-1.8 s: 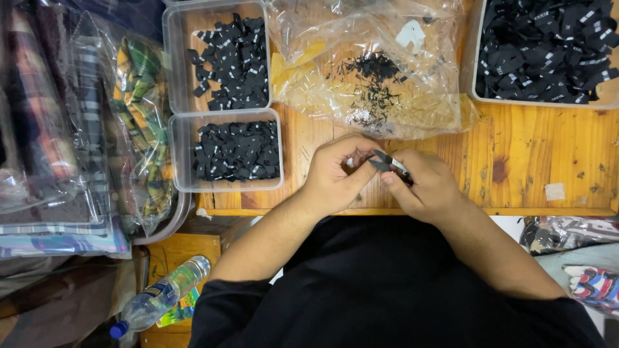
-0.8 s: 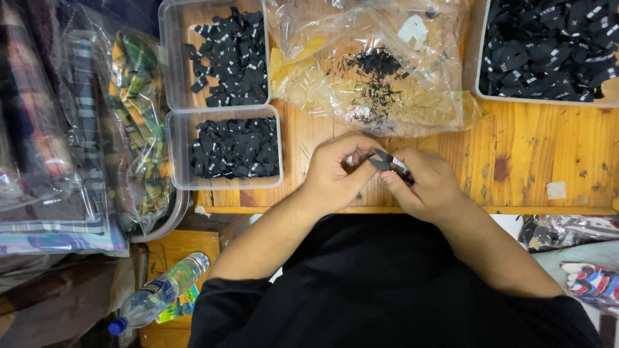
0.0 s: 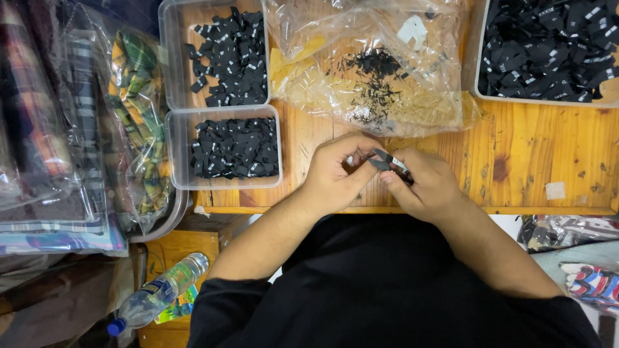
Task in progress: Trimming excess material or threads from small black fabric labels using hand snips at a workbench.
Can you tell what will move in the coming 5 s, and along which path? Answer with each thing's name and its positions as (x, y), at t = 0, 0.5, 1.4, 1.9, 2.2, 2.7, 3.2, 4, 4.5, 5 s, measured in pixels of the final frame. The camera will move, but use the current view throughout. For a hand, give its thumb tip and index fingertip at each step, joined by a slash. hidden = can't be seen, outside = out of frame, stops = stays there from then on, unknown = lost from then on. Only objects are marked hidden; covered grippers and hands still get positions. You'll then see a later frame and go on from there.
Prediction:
metal thread snips: (397, 165) (398, 164) (398, 163) (401, 161) (408, 164) (417, 167) stops
small black fabric label: (378, 164) (379, 164) (378, 161) (383, 158) (390, 161) (389, 167) (387, 164) (382, 157) (386, 162) (389, 165)
left hand: (383, 158)/(385, 153) (383, 160)/(383, 155) (379, 160)/(379, 157) (378, 156)/(378, 153) (384, 160)/(387, 154) (390, 170)/(391, 163) (390, 167)/(390, 157) (383, 162)/(382, 146) (387, 165)/(388, 150) (389, 170)/(389, 144)
right hand: (384, 172)/(390, 166) (386, 170)/(391, 167) (386, 170)/(391, 167) (393, 164)/(395, 162) (385, 164)/(395, 158) (400, 162)/(400, 165) (399, 163)/(399, 159) (391, 163)/(395, 161) (396, 161)/(397, 159) (398, 162)/(396, 161)

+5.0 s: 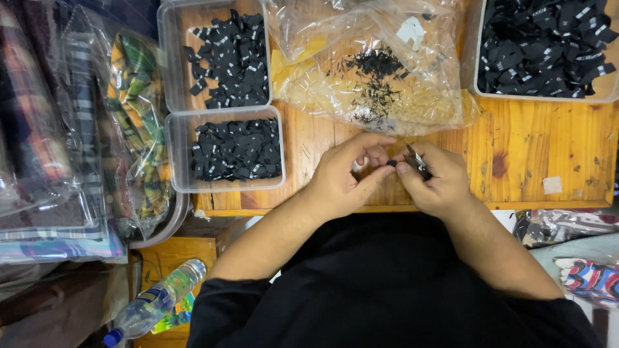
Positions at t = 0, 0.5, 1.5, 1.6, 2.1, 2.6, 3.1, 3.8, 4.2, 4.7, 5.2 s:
left hand: (393, 167)/(392, 141) (397, 166)/(401, 146) (397, 169)/(396, 153) (397, 169)/(397, 154) (401, 173)/(403, 169) (401, 174)/(401, 171) (402, 177)/(401, 172) (399, 173)/(398, 171) (402, 176)/(399, 171) (396, 169)/(397, 167) (394, 164)/(393, 151)

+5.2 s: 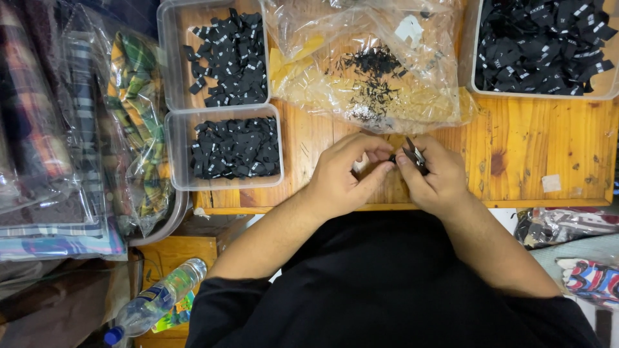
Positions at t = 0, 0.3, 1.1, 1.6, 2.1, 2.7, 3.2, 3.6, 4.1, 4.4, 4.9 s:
left hand: (391, 161)/(390, 148) (391, 161)/(390, 154) (391, 162)/(391, 155) (390, 162)/(390, 155) (390, 161)/(390, 155) (389, 162)/(389, 160) stops

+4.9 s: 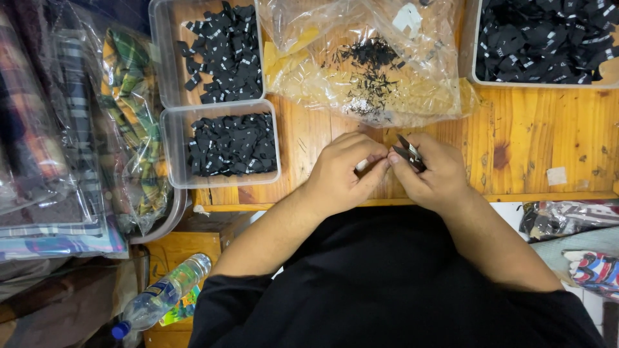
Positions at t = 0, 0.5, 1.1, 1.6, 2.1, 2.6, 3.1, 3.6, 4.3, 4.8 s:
metal thread snips: (410, 154) (409, 154) (413, 154) (416, 155) (424, 155) (427, 149) (415, 153) (424, 153) (421, 151) (433, 121)
small black fabric label: (388, 156) (388, 155) (390, 155) (390, 155) (393, 157) (389, 156) (388, 156) (389, 159) (389, 155) (403, 124)
left hand: (388, 158)/(389, 158) (389, 156)/(388, 156) (387, 155)/(389, 154) (388, 156)/(388, 154) (391, 157)/(391, 157) (389, 158)/(385, 158) (390, 159)/(387, 160) (386, 161)/(386, 159) (386, 159)/(387, 155) (401, 130)/(406, 129)
right hand: (394, 152)/(396, 151) (395, 150)/(397, 149) (397, 150)/(399, 151) (398, 150)/(398, 151) (403, 153)/(403, 150) (405, 149)/(401, 146) (394, 155)/(395, 153) (398, 152)/(399, 149) (401, 150)/(400, 151) (420, 121)/(416, 117)

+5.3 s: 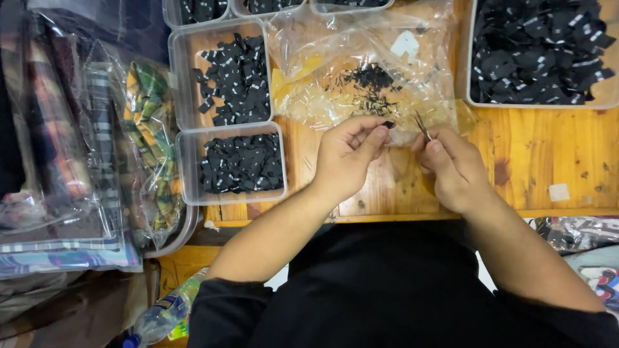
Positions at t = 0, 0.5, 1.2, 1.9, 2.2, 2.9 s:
metal thread snips: (425, 130) (409, 144) (406, 146) stops
right hand: (433, 140)/(412, 151) (415, 151)/(407, 167) (416, 152)/(408, 163) (414, 151)/(407, 164) (417, 152)/(409, 168) (415, 156)/(407, 173)

